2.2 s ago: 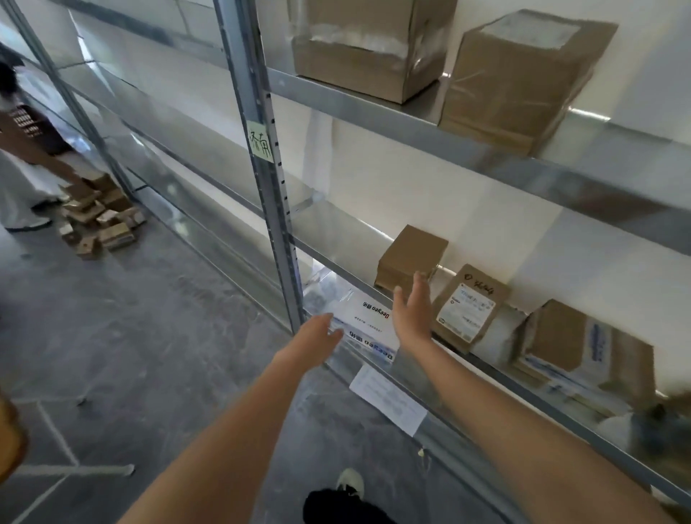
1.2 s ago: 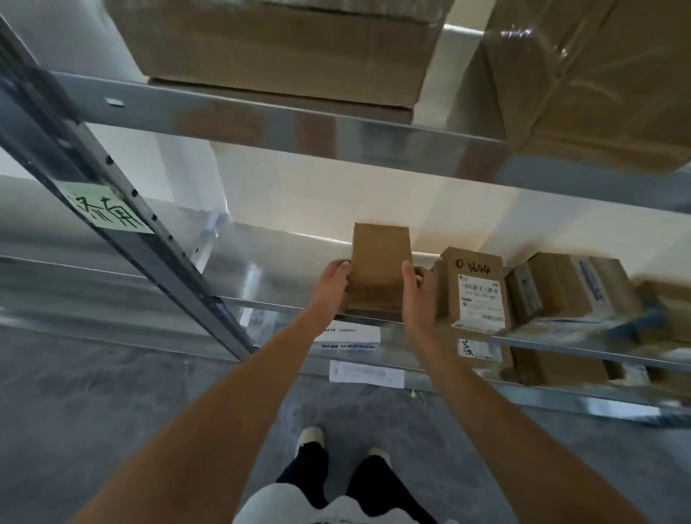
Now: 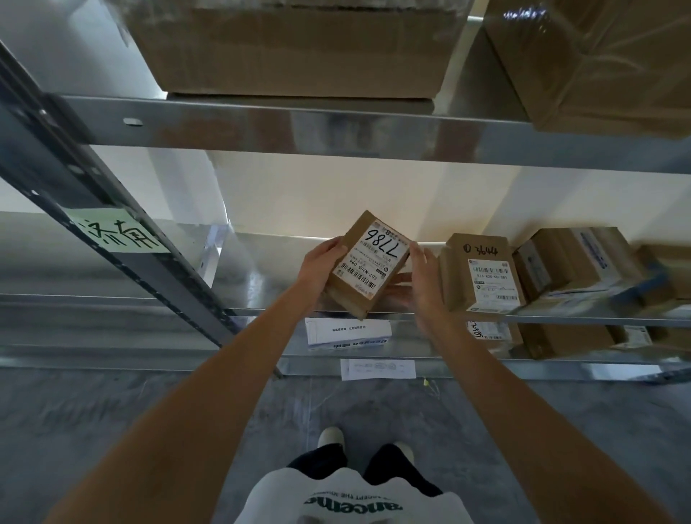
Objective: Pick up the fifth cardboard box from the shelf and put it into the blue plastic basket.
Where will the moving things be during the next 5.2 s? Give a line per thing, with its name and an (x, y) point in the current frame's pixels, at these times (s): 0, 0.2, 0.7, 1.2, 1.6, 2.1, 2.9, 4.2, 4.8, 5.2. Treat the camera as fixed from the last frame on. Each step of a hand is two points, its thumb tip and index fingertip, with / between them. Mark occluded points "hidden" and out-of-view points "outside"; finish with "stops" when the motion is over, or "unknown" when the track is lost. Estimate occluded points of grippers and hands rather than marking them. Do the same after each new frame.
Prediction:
small cardboard box labeled 7786: (367, 263) (370, 271) (376, 275) (377, 272) (367, 267) stops
cardboard box with white and purple tape: (575, 267) (575, 267) (575, 267) (575, 267) (575, 267) (575, 267) (575, 267) (602, 261) (598, 271) (589, 274)
left hand: (343, 249)/(349, 243) (350, 245)/(347, 243) (347, 248)/(345, 247) (344, 255)/(354, 261) (353, 217)/(346, 207) (468, 267)/(485, 274) (452, 265)/(460, 268) (566, 259)/(572, 260) (564, 264)/(566, 264) (564, 267)/(567, 268)
right hand: (406, 243)/(409, 249) (403, 259)/(395, 272) (393, 290)/(382, 303) (419, 265)/(402, 278) (447, 249)/(437, 256) (521, 262)/(503, 274) (522, 262)/(509, 271) outside/(651, 259) (689, 248)/(632, 262) (666, 258)/(623, 270)

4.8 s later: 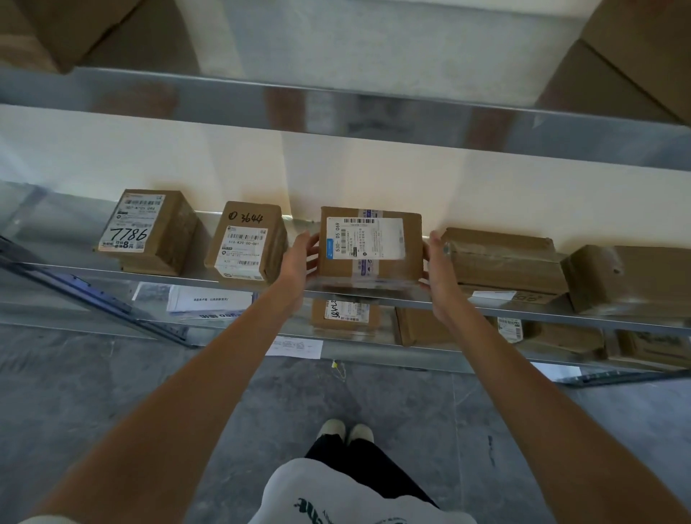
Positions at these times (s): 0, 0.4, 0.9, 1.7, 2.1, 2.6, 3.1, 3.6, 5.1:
cardboard box with blue tape: (503, 266) (503, 266) (503, 266) (493, 266) (495, 262) (496, 265) (490, 273) (486, 273) (461, 268)
left hand: (308, 235)/(327, 238) (314, 240)/(330, 242) (398, 202)/(397, 184) (464, 270)/(473, 273) (456, 255)/(461, 250) (453, 249)/(457, 246) (454, 255)/(462, 259) (453, 256)/(463, 259) (618, 276)/(583, 273)
right hand: (432, 226)/(418, 242) (423, 237)/(414, 251) (522, 231)/(508, 239) (575, 272)/(556, 279) (592, 255)/(566, 262) (600, 250)/(564, 261) (578, 259)/(553, 270) (574, 262)/(546, 270) outside

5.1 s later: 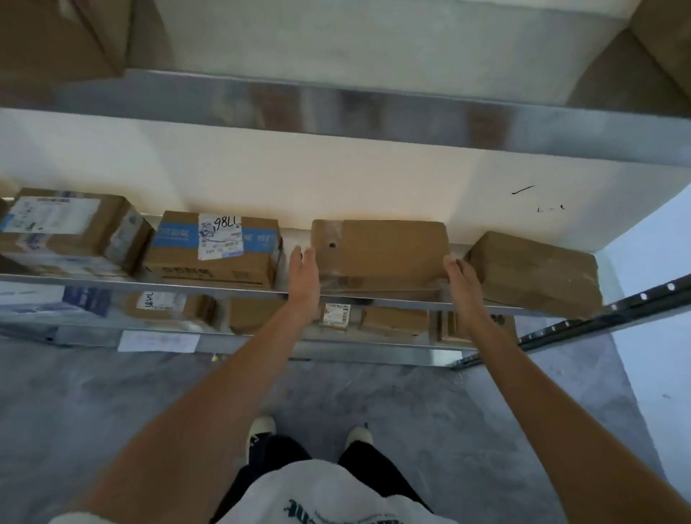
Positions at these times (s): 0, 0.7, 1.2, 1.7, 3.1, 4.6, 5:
long cardboard box with barcode label: (380, 257) (395, 245) (380, 258) (370, 255) (364, 254) stops
oblong cardboard box with bluish 超期 note: (534, 276) (534, 276) (534, 276) (534, 276) (508, 260) (503, 282) (513, 305)
left hand: (313, 248)/(305, 248) (300, 237)/(318, 231) (300, 244)/(313, 245) (307, 242)/(311, 253) (492, 248)/(505, 243) (533, 256)/(512, 244) (536, 287)/(531, 273)
right hand: (446, 254)/(448, 262) (478, 233)/(466, 237) (459, 241)/(437, 258) (436, 252)/(424, 266) (642, 249)/(615, 255) (584, 296)/(555, 304) (599, 307)/(567, 305)

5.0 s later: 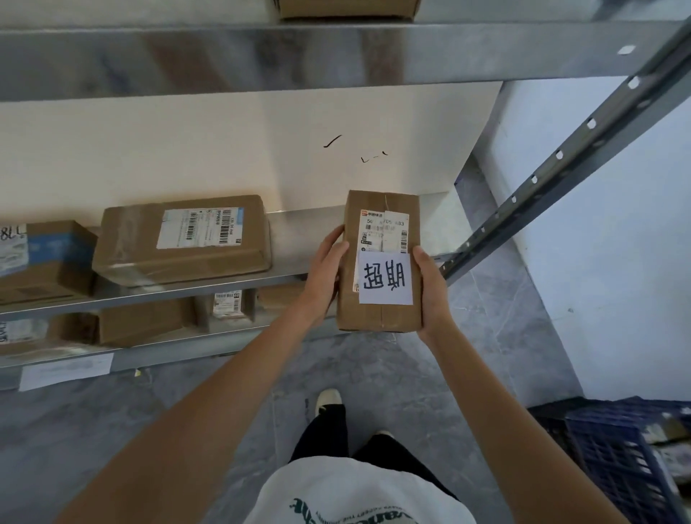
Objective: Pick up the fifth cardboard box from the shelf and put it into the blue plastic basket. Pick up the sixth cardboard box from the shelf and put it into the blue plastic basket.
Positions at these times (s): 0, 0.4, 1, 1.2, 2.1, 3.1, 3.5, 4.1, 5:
oblong cardboard box with bluish 超期 note: (380, 260) (422, 301) (619, 446) outside outside outside outside outside hidden
left hand: (349, 243)/(350, 228) (394, 281)/(392, 266) (606, 408)/(596, 390) outside/(683, 453) outside outside outside/(686, 418) outside (662, 433)/(617, 417)
right hand: (409, 251)/(397, 253) (452, 299)/(445, 291) (667, 463)/(631, 439) outside outside outside outside outside outside/(673, 402)

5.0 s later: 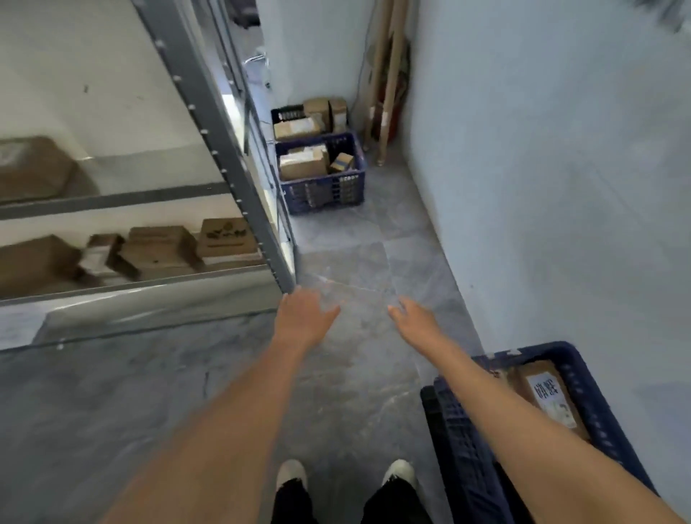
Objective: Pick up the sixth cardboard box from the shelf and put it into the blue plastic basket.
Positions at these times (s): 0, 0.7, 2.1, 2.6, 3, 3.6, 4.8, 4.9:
flat printed cardboard box with white 超期 note: (229, 241) (229, 241) (226, 235) (214, 250) (201, 251) (208, 263) (251, 292) (266, 296)
left hand: (334, 304)/(317, 301) (173, 306)/(171, 309) (203, 241)/(207, 245) (184, 260)/(192, 264) (167, 253)/(177, 255) (172, 251)/(182, 252) (230, 266)/(233, 275) (247, 272)/(249, 279)
right hand: (390, 306)/(399, 300) (226, 296)/(237, 284) (238, 246)/(256, 241) (234, 250)/(248, 248) (230, 235)/(227, 240) (236, 235)/(240, 248) (291, 293)/(284, 296) (308, 300)/(297, 304)

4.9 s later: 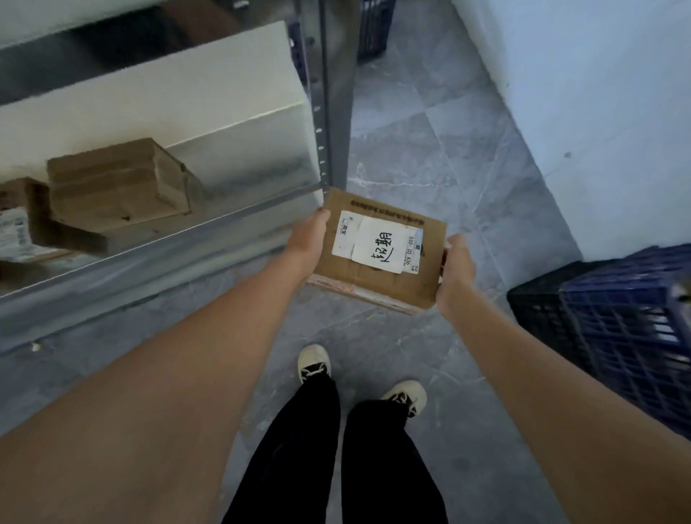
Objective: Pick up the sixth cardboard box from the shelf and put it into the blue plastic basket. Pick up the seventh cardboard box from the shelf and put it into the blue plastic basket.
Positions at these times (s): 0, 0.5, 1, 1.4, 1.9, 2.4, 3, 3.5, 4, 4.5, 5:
flat printed cardboard box with white 超期 note: (378, 250) (571, 304) outside outside outside outside outside outside outside hidden hidden
left hand: (326, 211)/(341, 226) (539, 251)/(544, 268) outside outside outside outside outside outside (542, 274)/(500, 255) (288, 317)/(256, 305) (138, 333)/(120, 317)
right hand: (449, 240)/(432, 250) (624, 330)/(616, 332) outside outside outside outside outside outside (594, 269)/(588, 246) (373, 281)/(369, 246) (235, 282)/(244, 252)

